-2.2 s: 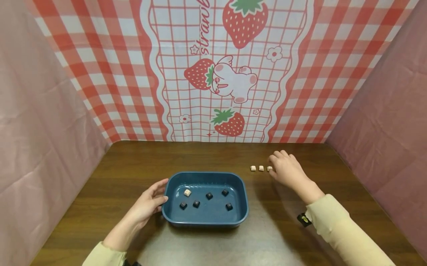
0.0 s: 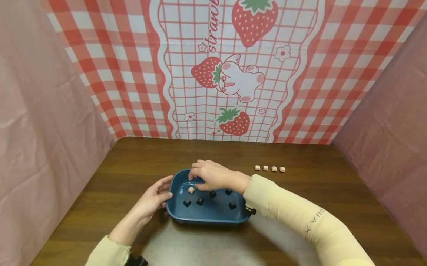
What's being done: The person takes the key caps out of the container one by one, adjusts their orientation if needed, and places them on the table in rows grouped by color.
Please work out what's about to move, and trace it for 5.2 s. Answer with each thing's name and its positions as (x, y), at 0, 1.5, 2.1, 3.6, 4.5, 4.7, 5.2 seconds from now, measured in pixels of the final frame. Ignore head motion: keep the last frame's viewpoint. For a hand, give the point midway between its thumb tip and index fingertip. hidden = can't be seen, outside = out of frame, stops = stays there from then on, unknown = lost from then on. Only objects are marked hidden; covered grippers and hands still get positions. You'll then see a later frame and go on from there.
pale pink keycap: (191, 190) (192, 191) (198, 183) (243, 165) (276, 159) (282, 159) (293, 161)
right hand: (197, 183) (196, 189) (203, 182) (248, 166) (280, 160) (286, 161) (296, 161)

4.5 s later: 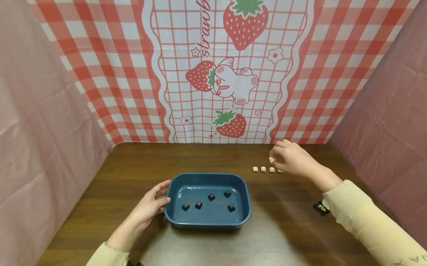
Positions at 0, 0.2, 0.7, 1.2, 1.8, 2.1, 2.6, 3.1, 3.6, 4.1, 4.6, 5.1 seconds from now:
pale pink keycap: (272, 160) (278, 160) (289, 161) (291, 166) (289, 169) stops
right hand: (276, 160) (282, 161) (292, 161) (294, 166) (293, 169) (292, 170) (292, 169) (293, 168) (290, 165) (279, 166) (262, 174) (244, 188)

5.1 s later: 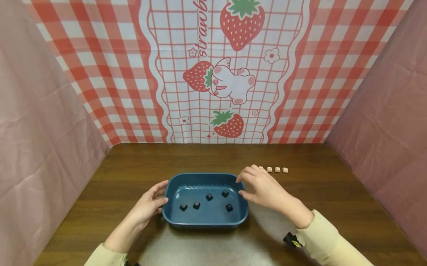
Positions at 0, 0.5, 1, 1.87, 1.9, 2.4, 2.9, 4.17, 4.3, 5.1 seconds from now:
black keycap: (229, 208) (229, 208) (228, 207) (228, 202) (228, 201) (231, 184) (241, 172) (256, 176) stops
right hand: (242, 187) (232, 202) (231, 206) (232, 202) (232, 202) (236, 186) (245, 174) (261, 177) stops

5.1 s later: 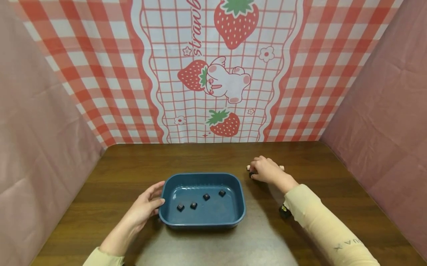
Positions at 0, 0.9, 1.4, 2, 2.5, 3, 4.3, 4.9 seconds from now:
black keycap: (222, 193) (222, 193) (222, 193) (222, 193) (222, 193) (222, 193) (236, 177) (250, 169)
right hand: (255, 174) (239, 168) (227, 179) (225, 191) (227, 192) (227, 192) (240, 177) (256, 169)

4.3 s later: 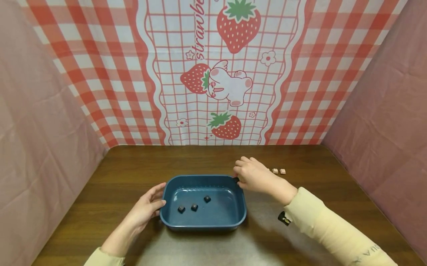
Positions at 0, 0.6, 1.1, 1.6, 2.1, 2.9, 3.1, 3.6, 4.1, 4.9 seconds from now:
black keycap: (237, 180) (251, 171) (261, 170) (261, 175) stops
right hand: (241, 180) (257, 172) (267, 171) (266, 175) (265, 177) (265, 176) (264, 175) (261, 172) (255, 168) (236, 173)

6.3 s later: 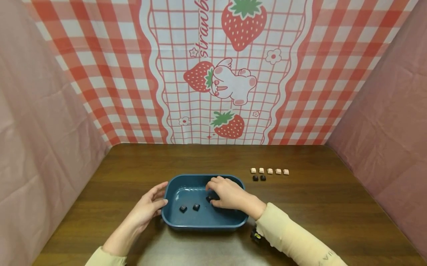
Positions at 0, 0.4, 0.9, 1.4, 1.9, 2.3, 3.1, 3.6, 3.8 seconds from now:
black keycap: (209, 198) (209, 197) (210, 198) (213, 193) (222, 185) (233, 179) (254, 166) (264, 167) (267, 169)
right hand: (212, 195) (212, 198) (213, 198) (217, 194) (226, 187) (236, 181) (258, 168) (269, 169) (271, 170)

